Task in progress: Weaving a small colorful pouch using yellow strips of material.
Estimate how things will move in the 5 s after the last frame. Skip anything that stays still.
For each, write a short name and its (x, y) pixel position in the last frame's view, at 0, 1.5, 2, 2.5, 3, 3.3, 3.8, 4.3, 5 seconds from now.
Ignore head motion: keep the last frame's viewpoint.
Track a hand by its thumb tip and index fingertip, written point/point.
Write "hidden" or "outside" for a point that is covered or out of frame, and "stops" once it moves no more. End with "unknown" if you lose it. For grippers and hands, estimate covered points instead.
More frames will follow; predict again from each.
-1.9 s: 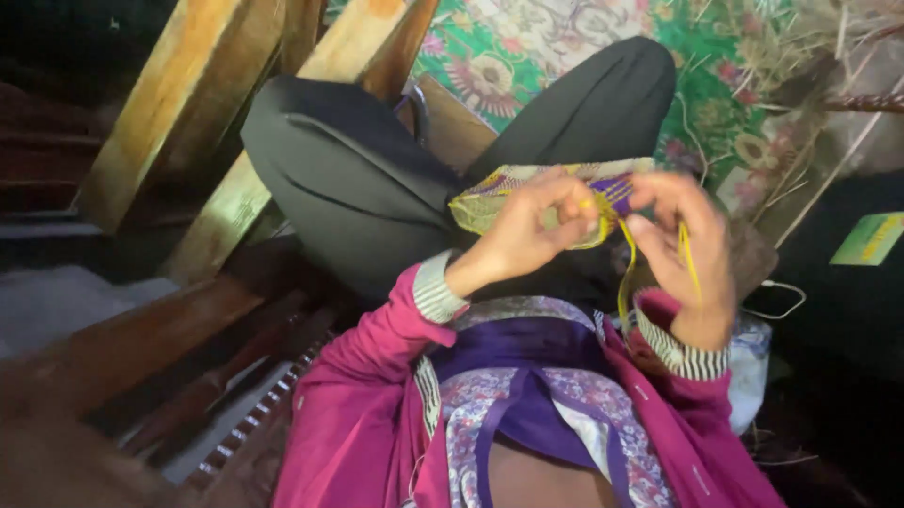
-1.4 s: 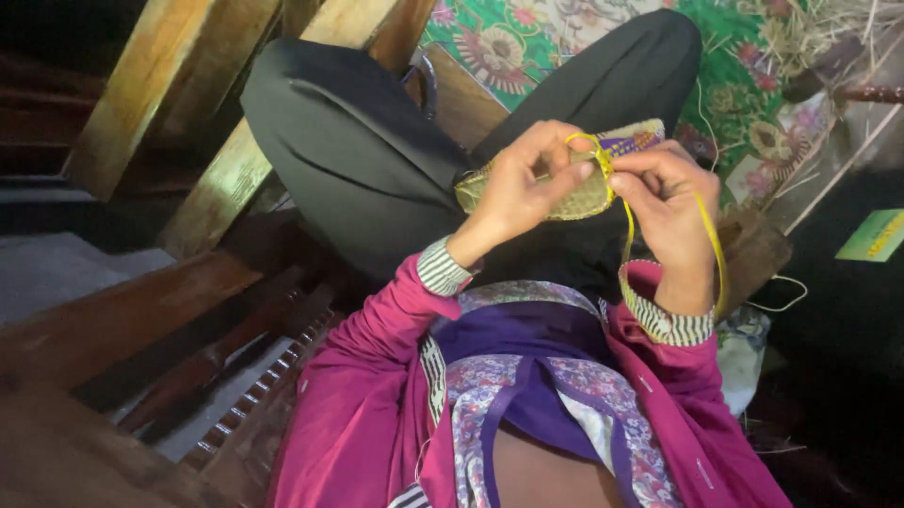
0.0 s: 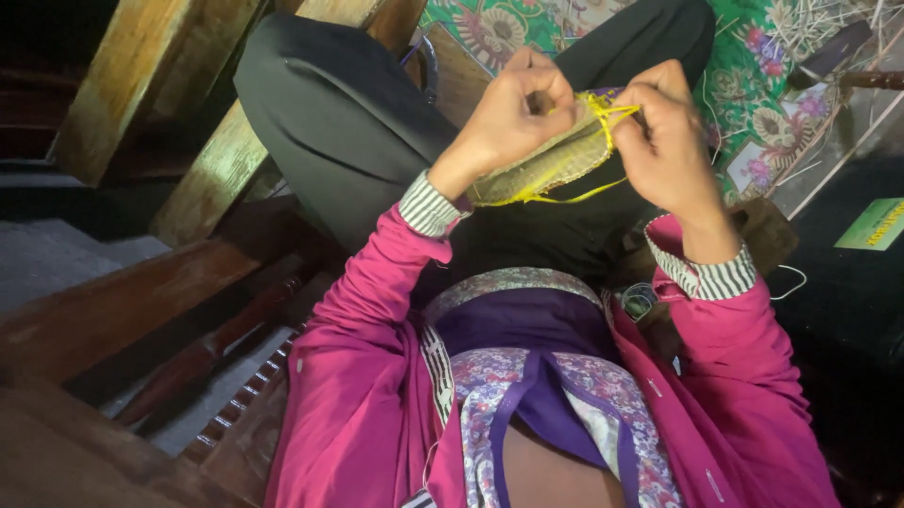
colorful woven pouch: (554, 152) (568, 151) (560, 156) (566, 172) (570, 173) (569, 171) (560, 147) (556, 139) (551, 128)
long yellow strip: (586, 195) (620, 236) (596, 201) (600, 226) (603, 225) (599, 212) (623, 186) (619, 165) (616, 168)
left hand: (580, 108)/(560, 122) (590, 106)/(600, 93) (589, 115)/(591, 105) (590, 152)/(604, 138) (594, 151)/(608, 143) (601, 150)/(616, 129) (583, 119)/(599, 94) (573, 80)/(596, 69) (559, 67)/(572, 50)
right hand: (625, 117)/(622, 125) (634, 125)/(634, 139) (635, 137)/(636, 147) (631, 159)/(636, 169) (630, 169)/(638, 178) (630, 158)/(636, 166) (627, 103)/(628, 115) (622, 79)/(624, 88) (605, 59)/(609, 67)

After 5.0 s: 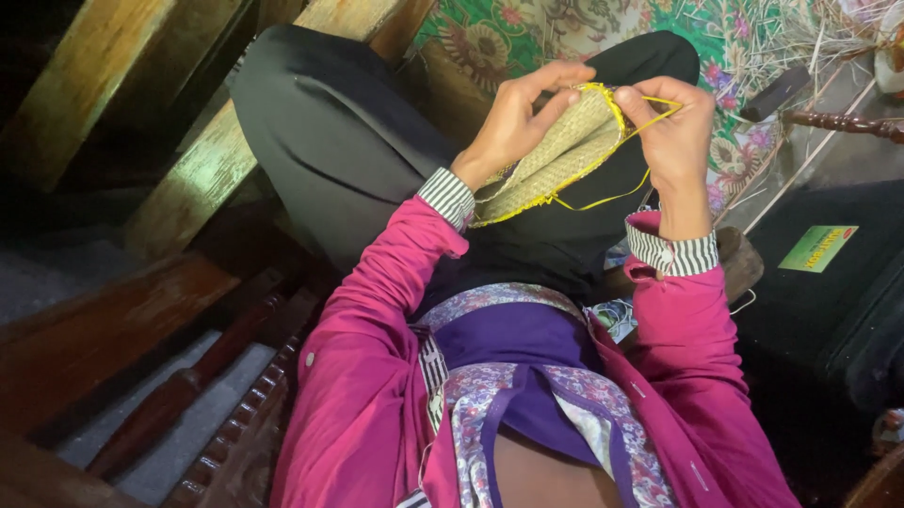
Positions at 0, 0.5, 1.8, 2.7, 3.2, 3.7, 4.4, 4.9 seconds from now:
colorful woven pouch: (562, 152) (581, 188) (606, 102) (567, 91) (592, 73) (585, 77) stops
long yellow strip: (621, 195) (625, 249) (572, 235) (579, 218) (571, 207) (572, 232) (514, 221) (490, 160)
long metal needle: hidden hidden hidden hidden (626, 175) (634, 181) (660, 167) (662, 165)
left hand: (577, 95)/(590, 79) (598, 164)/(605, 153) (576, 158)/(572, 119) (552, 145)/(531, 111) (545, 125)/(529, 88) (547, 120)/(533, 91) (545, 123)/(532, 99) (561, 132)/(548, 100)
right hand: (617, 90)/(620, 97) (638, 168)/(639, 182) (600, 186)/(605, 187) (616, 130)/(608, 119) (598, 136)/(596, 137) (605, 140)/(600, 150) (625, 130)/(622, 141) (625, 126)/(618, 140)

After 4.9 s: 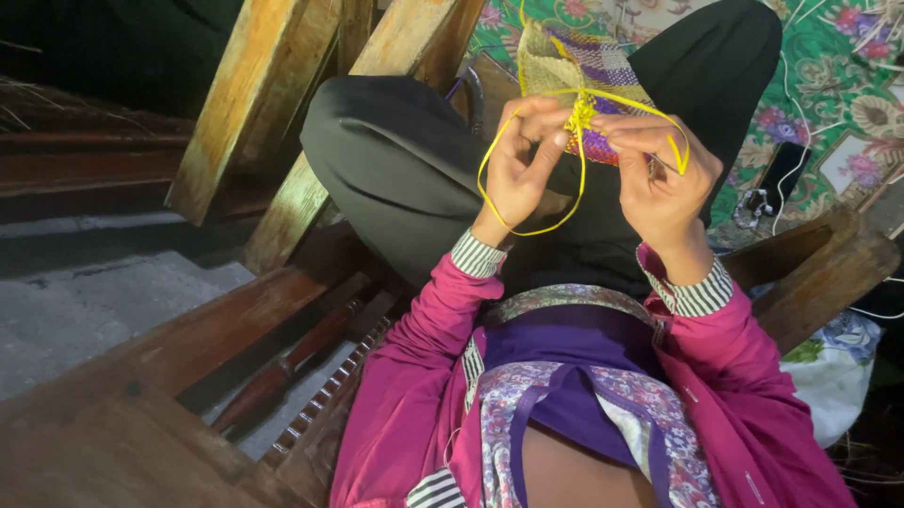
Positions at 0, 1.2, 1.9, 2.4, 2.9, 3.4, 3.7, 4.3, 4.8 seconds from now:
colorful woven pouch: (579, 85) (590, 88) (574, 93) (576, 93) (581, 106) (582, 101) (586, 102) (589, 99) (596, 116)
long yellow strip: (487, 176) outside (590, 30) (588, 41) (602, 57) (611, 42) (607, 46) (654, 63) (667, 56)
long metal needle: (660, 162) (649, 167) (643, 183) (645, 188) (694, 174) (676, 189) hidden hidden hidden
left hand: (570, 137)/(555, 109) (566, 142)/(565, 130) (579, 152)/(578, 148) (584, 154)/(584, 153) (591, 155)/(591, 154) (594, 160)/(594, 158) (596, 163)/(595, 161) (616, 176)/(619, 176) (641, 184)/(654, 170)
right hand: (616, 128)/(611, 143) (601, 130)/(596, 142) (600, 145)/(595, 156) (605, 143)/(598, 158) (634, 140)/(629, 153) (622, 148)/(620, 163) (614, 155)/(606, 168) (644, 154)/(636, 171) (655, 151)/(676, 134)

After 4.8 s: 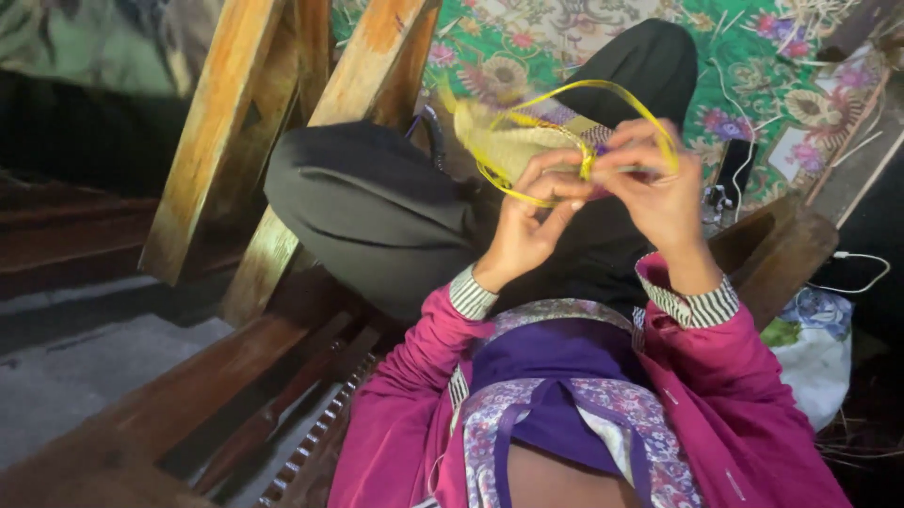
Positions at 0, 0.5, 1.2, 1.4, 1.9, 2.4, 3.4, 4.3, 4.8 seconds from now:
colorful woven pouch: (534, 141) (622, 180) (549, 231) (553, 238) (549, 210) (530, 230) (504, 221) (503, 222) (497, 218)
long yellow strip: (586, 83) (717, 95) (626, 66) (629, 83) (593, 69) (520, 67) (448, 134) (458, 154) (449, 119)
left hand: (584, 198)/(592, 185) (641, 165)/(643, 137) (524, 153)/(521, 140) (524, 158)/(524, 141) (519, 156)/(523, 138) (514, 153)/(509, 153) (411, 102)/(420, 94) (454, 117)/(450, 132) (437, 104)/(444, 94)
right hand: (593, 167)/(608, 150) (678, 116)/(673, 100) (527, 159)/(526, 148) (532, 155)/(535, 159) (559, 241)/(557, 228) (509, 190)/(511, 182) (558, 288)/(558, 286) (523, 221)/(518, 224) (485, 180)/(483, 184)

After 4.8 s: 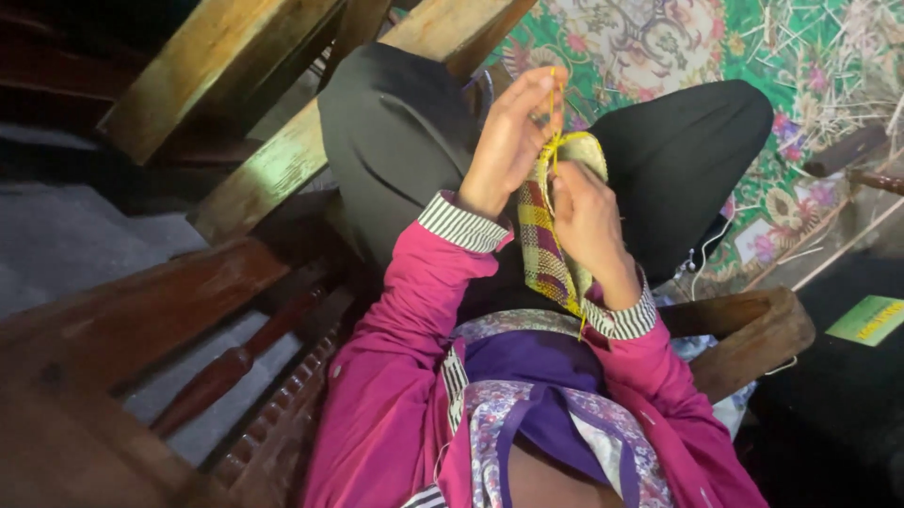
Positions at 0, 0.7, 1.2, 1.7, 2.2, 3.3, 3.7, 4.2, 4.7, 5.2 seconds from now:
colorful woven pouch: (558, 226) (559, 223) (563, 225) (558, 233) (560, 230) (563, 228) (571, 224) (588, 234) (607, 222) (609, 233)
long yellow strip: (554, 106) (540, 104) (545, 132) (553, 139) (559, 142) (552, 154) (571, 179) (644, 255) (611, 301) (576, 253)
left hand: (550, 84)/(560, 77) (541, 124)/(535, 136) (548, 111)/(533, 133) (560, 130)/(554, 136) (563, 141)/(564, 133) (565, 151)/(560, 144) (563, 152)/(572, 132) (578, 161)/(586, 146) (643, 159)/(645, 152) (629, 180)/(628, 169)
right hand: (562, 183)/(556, 186) (554, 188)/(545, 151) (572, 229)/(552, 217) (550, 165)/(551, 156) (569, 192)/(557, 187) (563, 217)/(554, 214) (580, 218)/(570, 215) (683, 263)/(696, 225) (725, 321)/(716, 313) (670, 190)/(679, 173)

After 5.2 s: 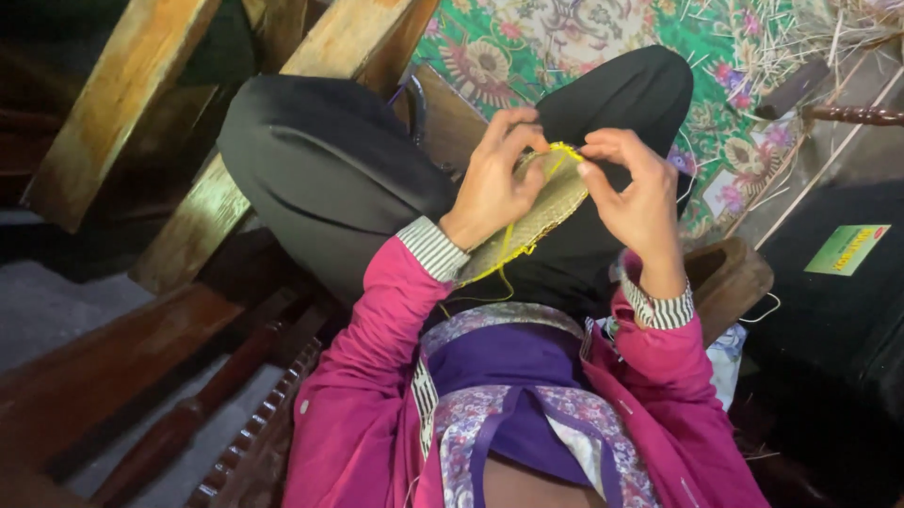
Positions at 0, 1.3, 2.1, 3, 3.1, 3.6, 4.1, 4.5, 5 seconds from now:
colorful woven pouch: (534, 214) (564, 184) (545, 221) stops
long yellow strip: (508, 240) hidden hidden (627, 211) (603, 220) (512, 225) (530, 285) (535, 288) (554, 294)
long metal needle: hidden hidden hidden hidden hidden (434, 192) (516, 243) (654, 151) hidden
left hand: (544, 159)/(540, 148) (575, 308)/(556, 314) (548, 178)/(551, 181) (605, 267)/(612, 245) (611, 243)/(615, 221) (530, 162)/(530, 144) (563, 209)/(562, 209) (579, 209)/(576, 171) (601, 216)/(604, 208)
right hand: (584, 162)/(587, 144) (586, 171)/(566, 176) (572, 198)/(573, 192) (634, 244)/(636, 236) (593, 251)/(603, 247) (527, 322)/(519, 318) (545, 213)/(545, 203) (618, 178)/(609, 181) (635, 199)/(629, 202)

